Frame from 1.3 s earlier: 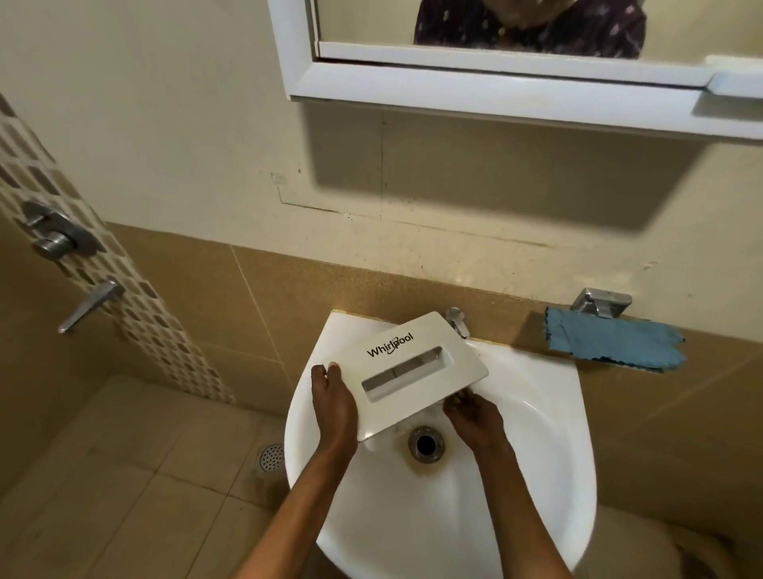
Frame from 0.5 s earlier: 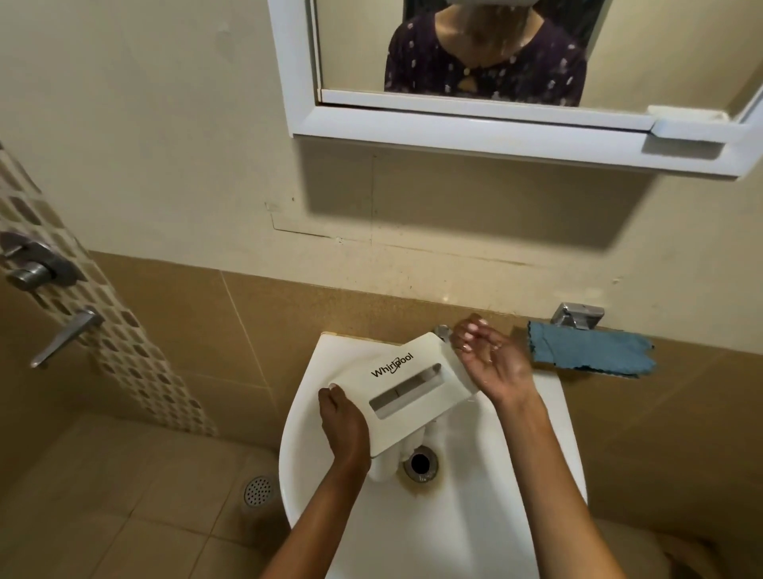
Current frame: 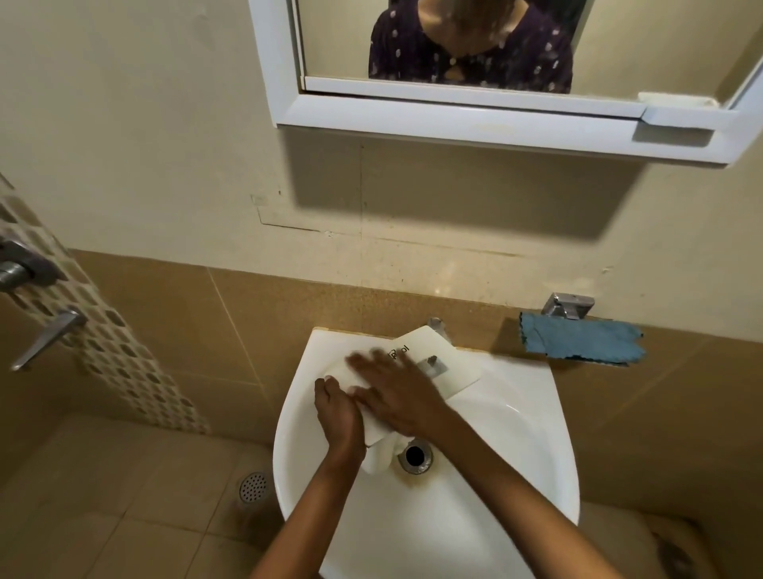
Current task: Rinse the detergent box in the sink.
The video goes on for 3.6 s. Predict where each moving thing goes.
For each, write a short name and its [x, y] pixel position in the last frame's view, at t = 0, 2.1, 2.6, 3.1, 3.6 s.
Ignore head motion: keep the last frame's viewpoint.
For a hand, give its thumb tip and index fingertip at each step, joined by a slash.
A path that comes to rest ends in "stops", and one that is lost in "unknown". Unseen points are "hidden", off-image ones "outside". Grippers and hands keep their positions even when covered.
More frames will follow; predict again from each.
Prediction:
left hand: [328, 379]/[332, 374] [297, 397]/[313, 389] [320, 394]/[335, 387] [326, 393]/[344, 385] [326, 390]/[345, 381]
right hand: [356, 382]/[349, 351] [416, 396]/[418, 392] [448, 330]/[460, 327] [383, 375]/[386, 341] [408, 361]/[411, 331]

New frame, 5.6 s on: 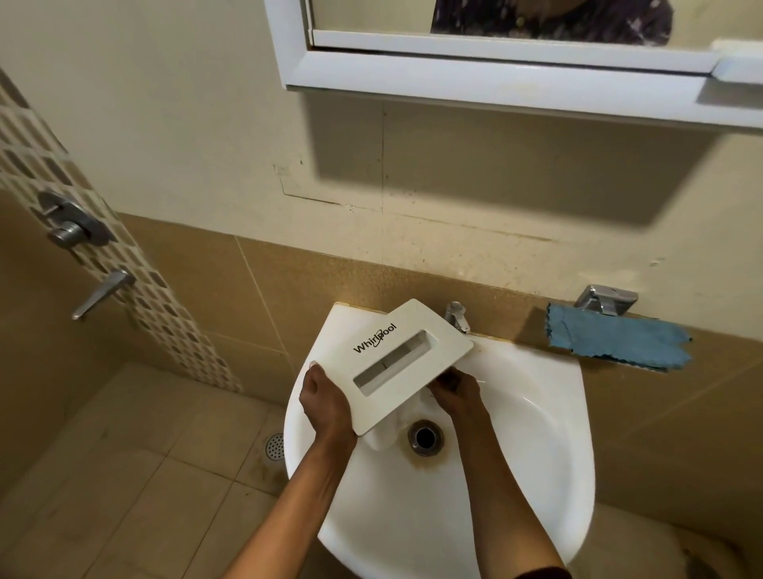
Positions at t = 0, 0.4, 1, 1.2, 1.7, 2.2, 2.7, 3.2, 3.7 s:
white Whirlpool detergent drawer: [392, 368] [402, 373] [405, 384] [403, 393] [415, 391] [424, 388] [433, 371] [394, 382] [389, 361]
left hand: [313, 364]/[337, 362] [328, 354]/[348, 362] [335, 355]/[352, 360] [343, 348]/[363, 356] [356, 345]/[374, 354] [355, 336]/[375, 345] [378, 280]/[386, 302] [340, 310]/[356, 321] [370, 321]/[354, 305]

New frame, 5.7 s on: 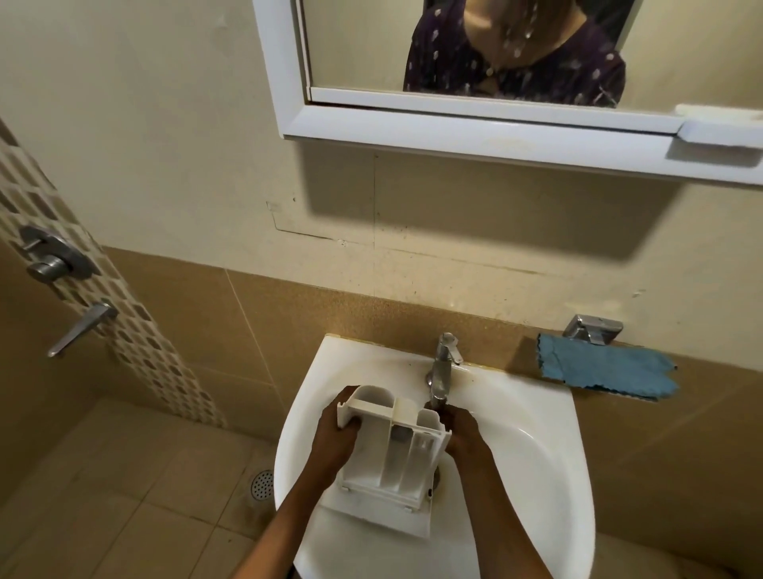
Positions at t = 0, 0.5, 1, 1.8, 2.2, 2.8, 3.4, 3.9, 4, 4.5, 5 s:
white Whirlpool detergent drawer: [389, 456] [405, 473] [395, 475] [402, 476] stops
left hand: [357, 414]/[368, 386] [378, 420]/[391, 394] [376, 422]/[399, 405] [380, 422]/[393, 399] [378, 422]/[388, 394] [375, 423]/[382, 391] [376, 425]/[387, 396] stops
right hand: [427, 416]/[425, 411] [447, 369]/[442, 365] [388, 398]/[399, 395] [426, 401]/[418, 401] [444, 408]/[435, 402] [451, 404]/[462, 397] [435, 429]/[432, 422] [444, 421]/[435, 424] [435, 435]/[434, 426] [459, 416]/[440, 412] [425, 419]/[430, 420]

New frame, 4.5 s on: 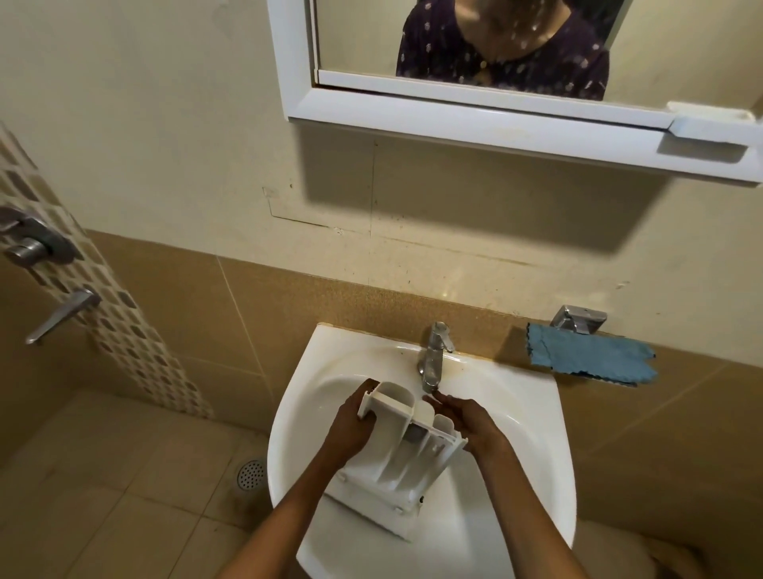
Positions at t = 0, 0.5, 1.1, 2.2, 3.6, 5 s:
white Whirlpool detergent drawer: [397, 457] [395, 457] [393, 459] [409, 418] [400, 425] [424, 429]
left hand: [369, 409]/[381, 387] [371, 407]/[381, 382] [370, 411]/[380, 380] [416, 390]/[450, 362] [348, 353]/[336, 368] [368, 385]/[364, 409]
right hand: [449, 404]/[431, 399] [416, 405]/[421, 407] [440, 413]/[441, 394] [429, 434]/[450, 355] [474, 432]/[460, 429] [484, 414]/[476, 419]

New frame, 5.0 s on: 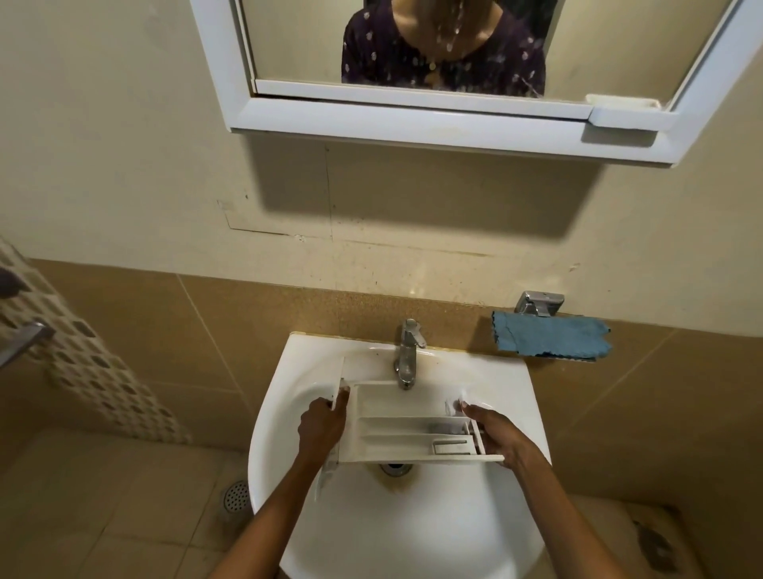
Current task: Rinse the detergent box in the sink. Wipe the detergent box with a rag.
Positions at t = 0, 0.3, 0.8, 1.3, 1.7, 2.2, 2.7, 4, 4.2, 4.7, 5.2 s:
white Whirlpool detergent drawer: [403, 425] [388, 427] [343, 415] [320, 394] [307, 370] [337, 342] [361, 336] [348, 351] [347, 375] [98, 462] hidden
left hand: [344, 388]/[342, 412] [332, 382]/[318, 389] [328, 370]/[306, 369] [323, 352]/[296, 326] [336, 352]/[326, 301] [362, 340]/[339, 255] [290, 251]/[299, 254] [280, 273]/[292, 267] [278, 297]/[275, 295] [113, 401]/[63, 331] unknown
right hand: [460, 403]/[453, 409] [444, 424]/[433, 419] [427, 339]/[436, 349] [407, 348]/[408, 343] [381, 280]/[375, 325] [392, 259]/[385, 266] [432, 252]/[423, 256] [415, 283]/[409, 280] [402, 296]/[395, 299] [145, 283]/[138, 302] outside

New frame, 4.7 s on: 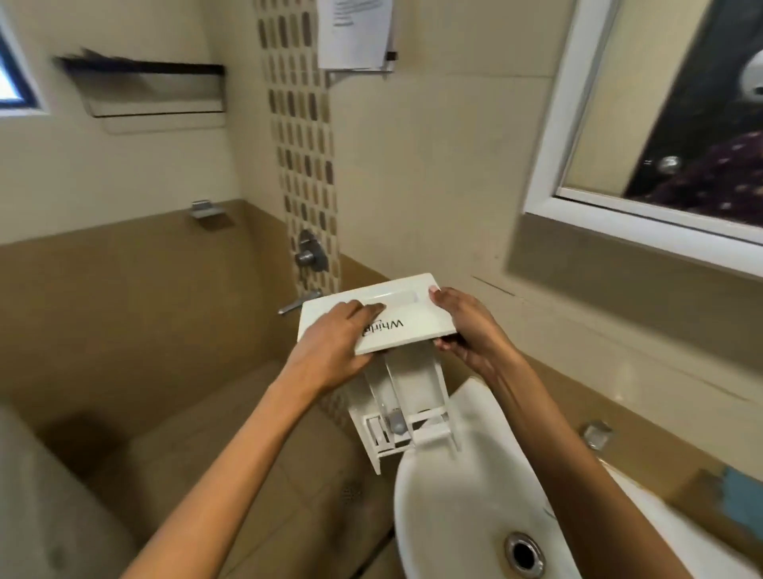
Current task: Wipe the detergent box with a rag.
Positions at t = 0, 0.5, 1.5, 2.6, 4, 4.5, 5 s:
white Whirlpool detergent drawer: [389, 368] outside outside outside hidden hidden hidden
blue rag: [742, 504] hidden hidden hidden outside [649, 422] [187, 388]
left hand: [389, 346]/[380, 298] outside outside outside [731, 492]/[717, 501] [619, 373]/[644, 387] [161, 365]/[155, 365]
right hand: [429, 288]/[418, 298] [171, 356]/[181, 373] outside outside outside [691, 387]/[670, 386] [246, 318]/[231, 327]

